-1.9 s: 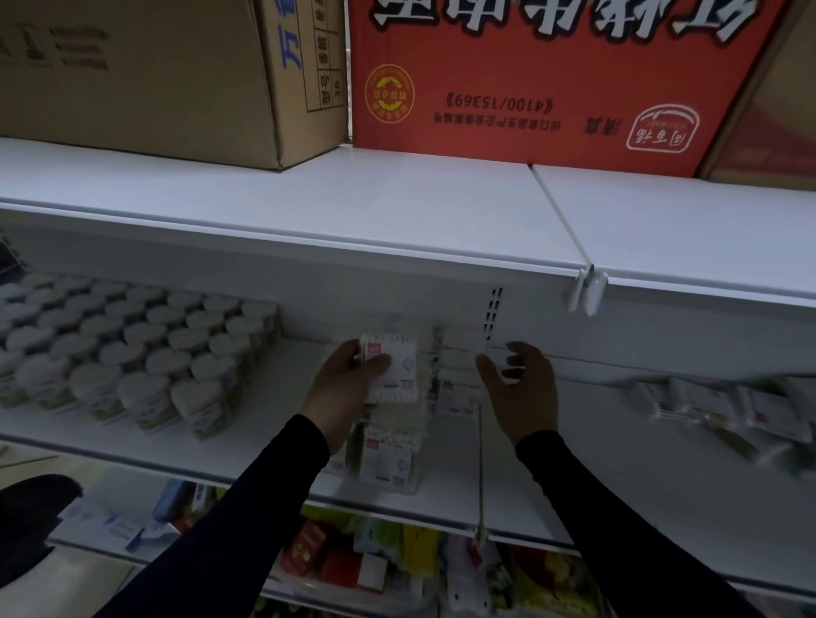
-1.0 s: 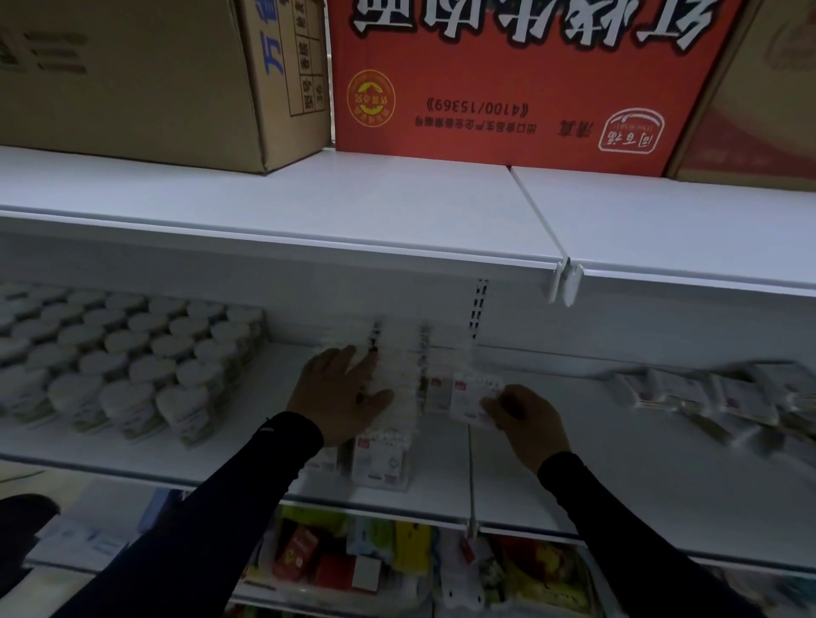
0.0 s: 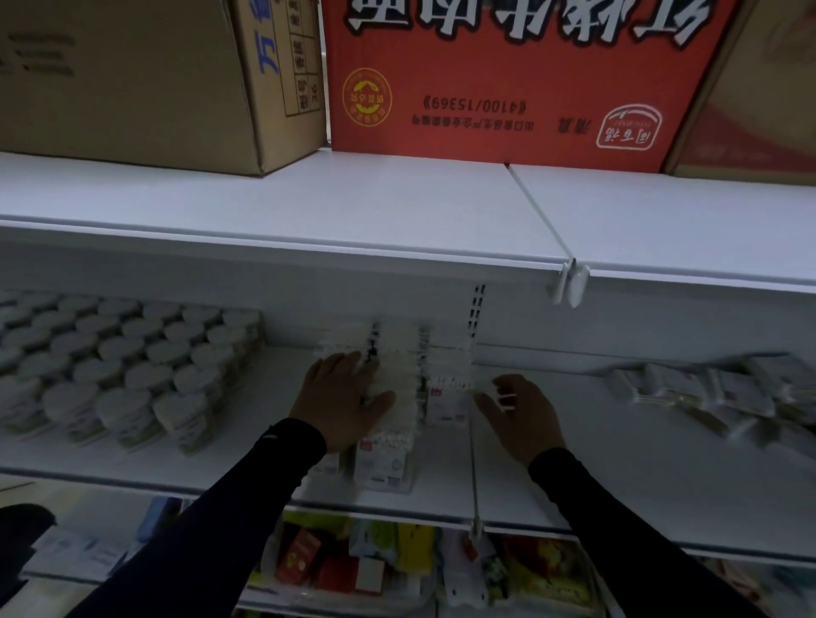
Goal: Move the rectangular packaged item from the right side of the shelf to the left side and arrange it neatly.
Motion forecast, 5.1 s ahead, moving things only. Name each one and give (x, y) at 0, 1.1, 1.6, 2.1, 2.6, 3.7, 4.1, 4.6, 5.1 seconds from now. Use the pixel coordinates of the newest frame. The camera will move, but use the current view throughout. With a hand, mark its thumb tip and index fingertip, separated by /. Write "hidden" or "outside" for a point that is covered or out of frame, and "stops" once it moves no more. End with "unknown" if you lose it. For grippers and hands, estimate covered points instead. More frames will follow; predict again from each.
white cotton swab packet: hidden (666, 385) (647, 385) (606, 424) (628, 422) hidden hidden hidden (608, 412)
white cotton swab packet: hidden (698, 385) (679, 389) (684, 441) (692, 450) (645, 427) (628, 426) (617, 424) hidden
white cotton swab packet: hidden (746, 394) (746, 394) (746, 394) (746, 394) (732, 396) (686, 400) (692, 407) (645, 415)
left hand: (395, 391)/(375, 352) (676, 421)/(638, 388) (657, 408)/(631, 379) (615, 416)/(570, 393) (622, 418)/(605, 390) (638, 427)/(625, 408) (623, 425)/(607, 407) (615, 422)/(594, 407) (641, 401)/(600, 394)
right hand: (476, 399)/(491, 385) (717, 426)/(721, 400) (696, 435)/(679, 404) (678, 438)/(686, 429) (687, 446)/(699, 423) (712, 422)/(707, 417) (703, 405)/(702, 412) (705, 395)/(705, 397) (670, 419)/(670, 420)

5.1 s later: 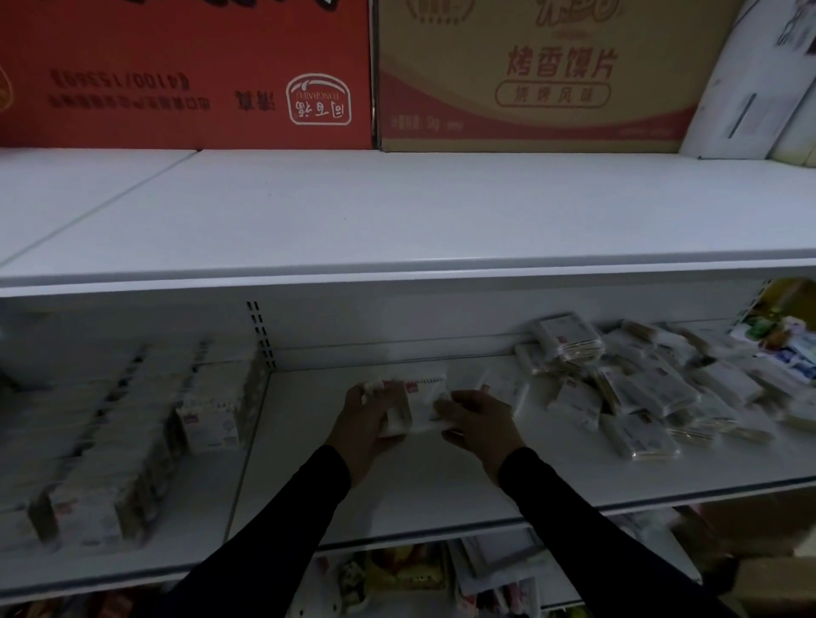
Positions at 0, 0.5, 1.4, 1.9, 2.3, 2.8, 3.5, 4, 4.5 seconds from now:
white cotton swab packet: hidden hidden hidden hidden hidden hidden hidden (51, 451) (28, 455)
white cotton swab packet: (425, 400) (402, 402) (380, 396) (183, 422) (15, 444) (12, 455) (70, 448) (147, 435) (211, 464)
white cotton swab packet: (502, 387) (500, 384) (451, 388) (264, 463) (191, 469) (209, 445) (138, 476) hidden hidden
left hand: (408, 389)/(387, 385) (400, 403)/(367, 383) (379, 391)/(344, 368) (153, 429)/(151, 396) outside outside (35, 454)/(21, 420) (42, 436)/(53, 411) outside/(2, 428)
right hand: (438, 401)/(439, 402) (488, 377)/(496, 362) (444, 384)/(476, 383) (267, 453)/(292, 423) (201, 466)/(225, 436) (211, 439)/(239, 413) (134, 407)/(151, 417) (133, 421)/(134, 425) (207, 466)/(245, 466)

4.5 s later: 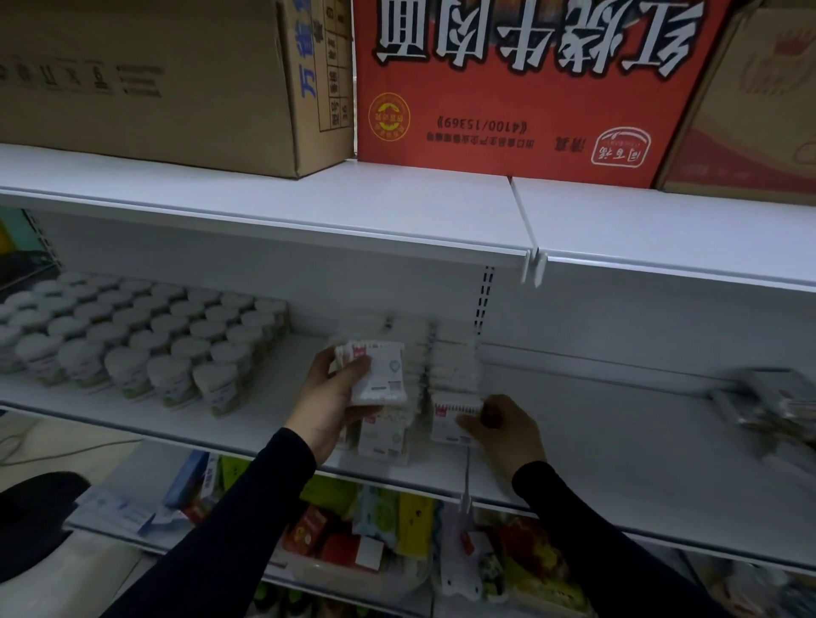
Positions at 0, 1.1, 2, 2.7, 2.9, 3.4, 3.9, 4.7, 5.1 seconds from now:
white cotton swab packet: hidden (402, 376) (372, 383) (438, 400) (453, 410) (438, 439) (437, 437) (428, 445) (419, 444)
white cotton swab packet: (377, 372) (431, 393) (447, 426) (444, 440) (444, 440) hidden hidden hidden hidden
left hand: (365, 360)/(359, 350) (425, 375)/(414, 361) (365, 371)/(368, 364) (433, 386)/(435, 371) (413, 373)/(411, 352) (387, 388)/(373, 356) (383, 398)/(371, 364) (387, 439)/(387, 367) (391, 399)/(389, 351)
right hand: (463, 418)/(485, 427) (437, 384)/(463, 412) (452, 425)/(478, 432) (442, 380)/(450, 394) (458, 396)/(488, 414) (447, 439)/(474, 443) (446, 437)/(467, 423) (449, 435)/(480, 409) (482, 433)/(511, 399)

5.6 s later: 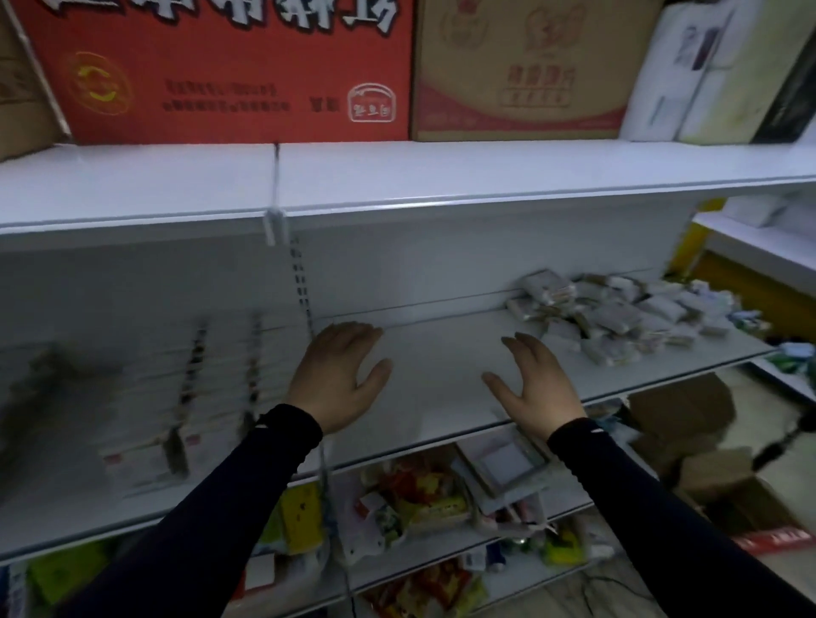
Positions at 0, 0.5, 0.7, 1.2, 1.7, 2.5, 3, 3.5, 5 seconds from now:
white cotton swab packet: (562, 336) (562, 336) (562, 336) (541, 353) (532, 344) (527, 335) (523, 328) hidden hidden
white cotton swab packet: (609, 350) (609, 350) (606, 349) (587, 357) (579, 340) (541, 336) hidden hidden hidden
white cotton swab packet: hidden (619, 315) (619, 315) (619, 315) (619, 315) (620, 312) (567, 324) (515, 330) (324, 315)
white cotton swab packet: hidden (555, 284) (555, 284) (555, 284) (555, 284) (555, 284) (555, 284) (554, 283) (403, 330)
left hand: (386, 363)/(374, 345) (567, 346)/(538, 329) (575, 342)/(562, 327) (549, 348)/(531, 351) (542, 346)/(526, 335) (546, 336)/(537, 334) (539, 320)/(533, 318) (520, 325)/(499, 325) (324, 309)/(325, 305)
right hand: (485, 371)/(505, 339) (603, 352)/(627, 339) (600, 356)/(623, 337) (589, 360)/(590, 343) (588, 338)/(591, 322) (612, 320)/(639, 314) (580, 315)/(579, 307) (569, 283)/(570, 284) (404, 332)/(421, 333)

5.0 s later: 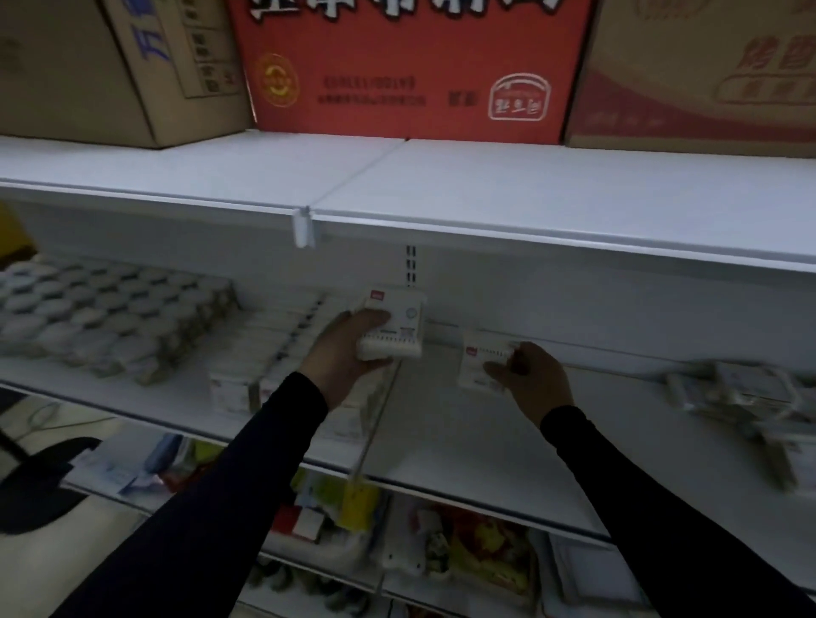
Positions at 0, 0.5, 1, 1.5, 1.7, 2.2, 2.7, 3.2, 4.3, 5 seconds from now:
white cotton swab packet: hidden hidden hidden hidden hidden hidden hidden hidden (336, 321) (316, 326)
white cotton swab packet: hidden hidden hidden hidden hidden (344, 314) (317, 322) (319, 324) (435, 312) (425, 347)
white cotton swab packet: (391, 322) (278, 321) (285, 324) (320, 325) (354, 319) (403, 314) (433, 340) (429, 337) (410, 340) hidden
white cotton swab packet: (486, 363) (432, 329) (427, 328) (421, 327) hidden hidden hidden hidden hidden hidden
left hand: (390, 317)/(394, 312) (272, 312)/(281, 307) (283, 317)/(287, 314) (312, 318)/(317, 312) (345, 318)/(346, 305) (337, 306)/(346, 304) (306, 310)/(316, 309) (310, 312)/(319, 311) (334, 314)/(343, 312) (313, 320)/(321, 314)
right hand: (485, 366)/(507, 375) (432, 329)/(455, 327) (432, 328)/(449, 331) (441, 303)/(457, 304) (392, 294)/(392, 319) (407, 305)/(413, 319) (434, 341)/(452, 348) (431, 338)/(449, 342) (440, 313)/(448, 323) (427, 348)/(445, 344)

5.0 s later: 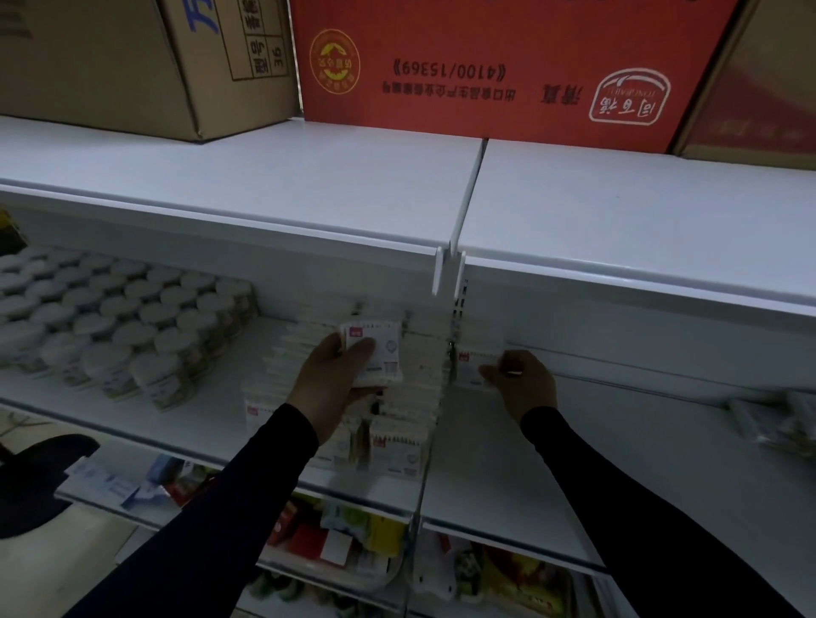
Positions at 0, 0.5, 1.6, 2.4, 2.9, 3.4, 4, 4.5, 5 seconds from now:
white cotton swab packet: (374, 352) (377, 357) (493, 391) (477, 379) stops
left hand: (369, 343)/(376, 336) (373, 347)/(379, 339) (396, 375)/(380, 345) (389, 383)/(381, 346) (473, 380)/(463, 362) (739, 507)/(717, 444) outside outside outside
right hand: (481, 369)/(498, 364) (482, 367)/(499, 366) (500, 390)/(517, 395) (483, 378)/(503, 372) (571, 406)/(594, 371) outside outside outside outside

